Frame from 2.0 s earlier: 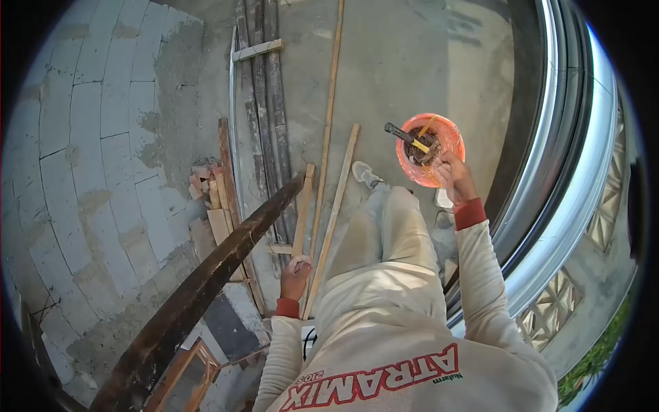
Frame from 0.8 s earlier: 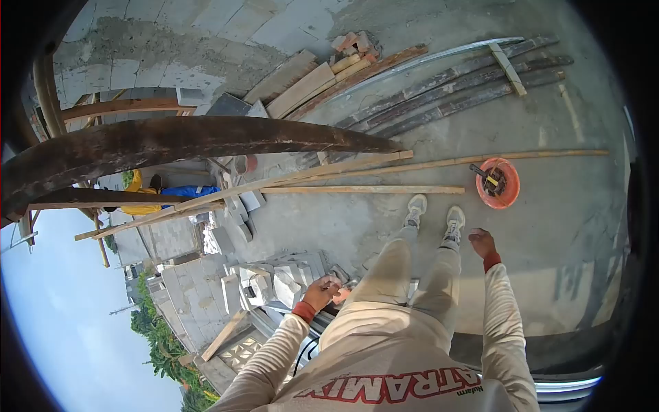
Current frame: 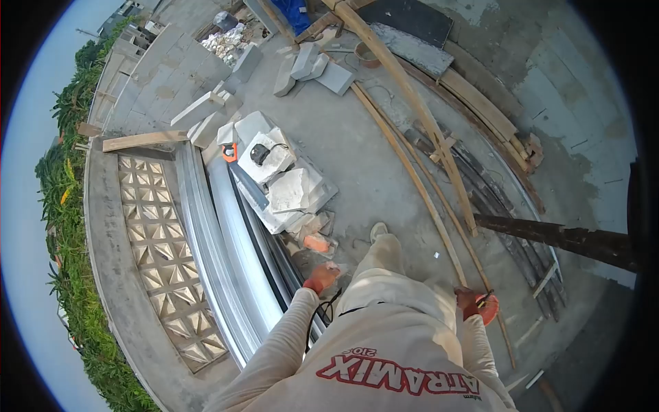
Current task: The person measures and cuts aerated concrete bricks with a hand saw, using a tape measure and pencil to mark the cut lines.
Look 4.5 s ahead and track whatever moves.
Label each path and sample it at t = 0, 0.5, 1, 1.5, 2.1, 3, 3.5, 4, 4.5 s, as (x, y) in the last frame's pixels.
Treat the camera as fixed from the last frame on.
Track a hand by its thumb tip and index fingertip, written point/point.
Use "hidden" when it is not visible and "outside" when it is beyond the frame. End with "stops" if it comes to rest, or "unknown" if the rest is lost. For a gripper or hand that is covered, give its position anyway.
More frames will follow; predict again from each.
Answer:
black tape measure with green tape: (259, 153) (259, 153) (262, 153) (249, 107) outside outside outside outside outside
left hand: (338, 270)/(337, 270) (276, 183)/(260, 174) (264, 154)/(247, 144) (250, 103)/(241, 94) outside outside outside outside outside
right hand: (454, 291)/(453, 289) (414, 196)/(414, 197) (352, 75)/(355, 75) (257, 21)/(257, 21) outside outside outside outside outside

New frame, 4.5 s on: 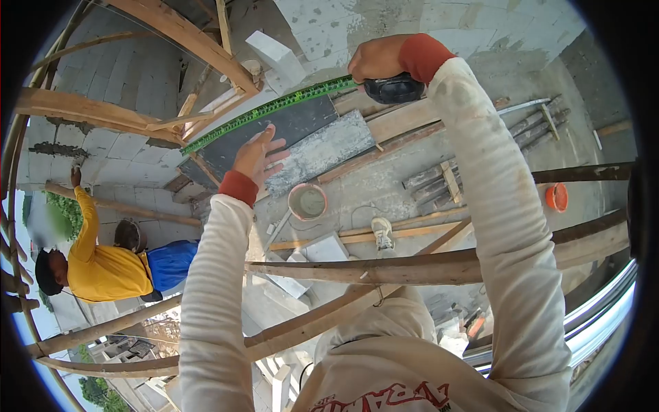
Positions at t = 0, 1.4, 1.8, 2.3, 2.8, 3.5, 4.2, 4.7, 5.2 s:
black tape measure with green tape: (393, 89) (467, 66) (444, 72) (421, 98) (412, 120) (404, 135) (418, 163) (408, 305) outside
left hand: (273, 128)/(275, 134) (269, 39)/(274, 40) (271, 30)/(272, 33) (270, 26)/(270, 29) (270, 29)/(270, 30) (267, 31)/(267, 32) (143, 123)/(143, 120) (94, 285)/(97, 282) outside
right hand: (360, 81)/(364, 86) (479, 66)/(472, 67) (445, 53)/(435, 62) (414, 75)/(406, 87) (406, 101)/(398, 111) (400, 118)/(391, 127) (462, 163)/(464, 174) (390, 231)/(374, 242) (467, 377)/(416, 351)

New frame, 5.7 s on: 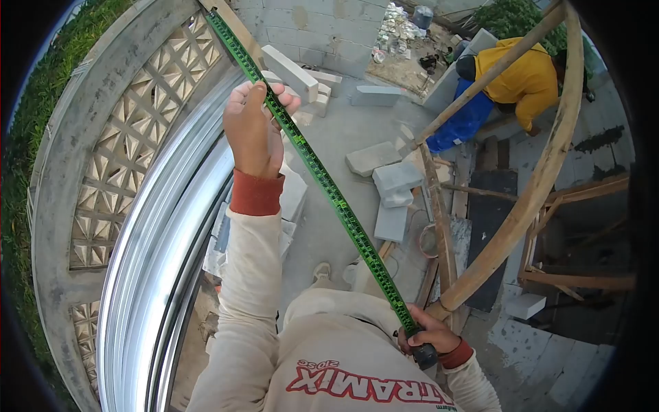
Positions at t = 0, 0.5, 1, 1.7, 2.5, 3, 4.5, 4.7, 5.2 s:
black tape measure with green tape: (421, 349) (389, 201) (350, 155) (342, 185) (356, 185) (347, 195) (352, 192) (353, 191) (327, 221)
thick aerated concrete block: (397, 177) (397, 177) (397, 177) (397, 177) (395, 176) (361, 154) (355, 150) stops
flat grey aerated concrete block: (398, 199) (398, 199) (398, 199) (398, 199) (398, 199) (398, 199) (381, 183) (382, 177) (315, 167)
left hand: (261, 84)/(266, 83) (375, 157)/(376, 158) (348, 146)/(354, 150) (341, 177)/(338, 188) (355, 182)/(356, 190) (346, 189)/(347, 197) (350, 183)/(351, 193) (350, 181)/(352, 189) (318, 213)/(318, 217)
right hand: (410, 342)/(396, 309) (381, 178)/(377, 169) (355, 147)/(352, 148) (411, 194)/(411, 204) (399, 171)/(410, 182) (372, 145)/(381, 155) (388, 183)/(388, 191) (390, 176)/(389, 183) (339, 167)/(342, 168)

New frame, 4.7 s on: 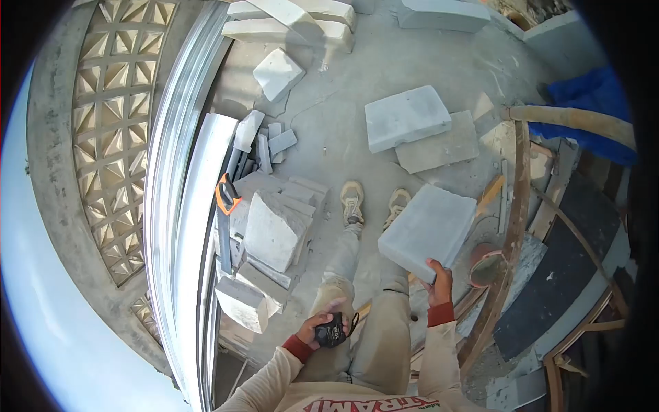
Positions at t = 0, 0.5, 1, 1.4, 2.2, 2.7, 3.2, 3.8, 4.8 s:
black tape measure with green tape: (331, 330) (296, 345) (262, 336) (266, 314) (285, 295) (299, 302) (303, 300) stops
flat grey aerated concrete block: (427, 231) (284, 253) (265, 239) (271, 237) (261, 246) stops
left hand: (328, 316)/(343, 300) (285, 337)/(294, 323) (254, 329)/(265, 320) (260, 309)/(268, 300) (284, 292)/(290, 282) (296, 291)/(303, 282) (298, 285)/(305, 280) stops
right hand: (432, 260)/(431, 258) (307, 301)/(322, 281) (277, 280)/(285, 263) (287, 265)/(298, 261) (243, 225)/(248, 215) (242, 219)/(241, 204) (244, 222)/(245, 211) (247, 218)/(247, 206) (247, 217)/(247, 206)

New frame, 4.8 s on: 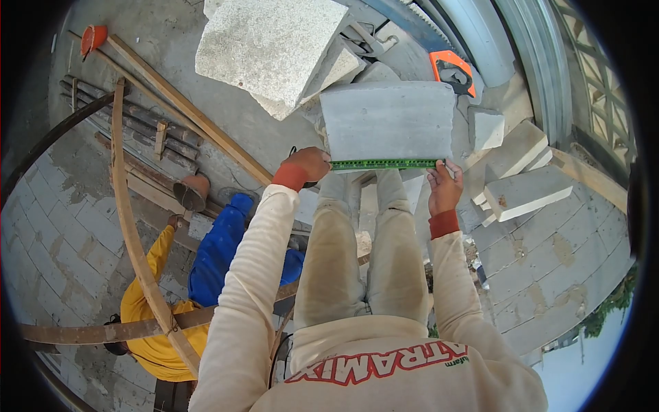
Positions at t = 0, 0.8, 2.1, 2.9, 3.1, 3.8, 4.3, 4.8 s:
black tape measure with green tape: (308, 177) (309, 176) (310, 176) (308, 176) (301, 154) (312, 168) (339, 210) (307, 197)
flat grey aerated concrete block: (387, 126) (387, 126) (387, 126) (387, 126) (387, 126) (387, 126) (386, 136) (381, 140)
left hand: (328, 167)/(326, 166) (328, 166)/(325, 165) (327, 166)/(325, 164) (326, 164)/(322, 158) (319, 139)/(313, 134) (327, 148)/(323, 147) (347, 186)/(344, 186) (323, 176)/(324, 178)
right hand: (440, 163)/(446, 161) (443, 163)/(444, 164) (441, 162)/(444, 165) (444, 156)/(447, 159) (445, 134)/(448, 137) (454, 118)/(458, 118) (444, 112)/(448, 110) (429, 116)/(434, 116)

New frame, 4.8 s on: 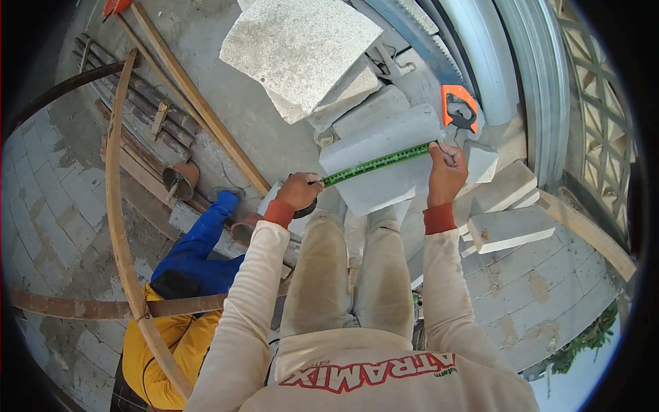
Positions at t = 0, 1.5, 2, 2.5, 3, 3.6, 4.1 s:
black tape measure with green tape: (303, 204) (304, 192) (304, 193) (304, 193) (305, 200) (268, 61) (283, 39)
left hand: (321, 186)/(320, 188) (320, 175)/(321, 176) (322, 176)/(321, 178) (321, 176)/(321, 178) (321, 201)/(324, 183) (292, 66)/(275, 13) (295, 95)/(256, 89)
right hand: (433, 145)/(438, 146) (432, 135)/(437, 136) (431, 126)/(433, 126) (432, 130)/(435, 132) (433, 140)/(436, 142) (474, 131)/(477, 120) (467, 125)/(465, 116)

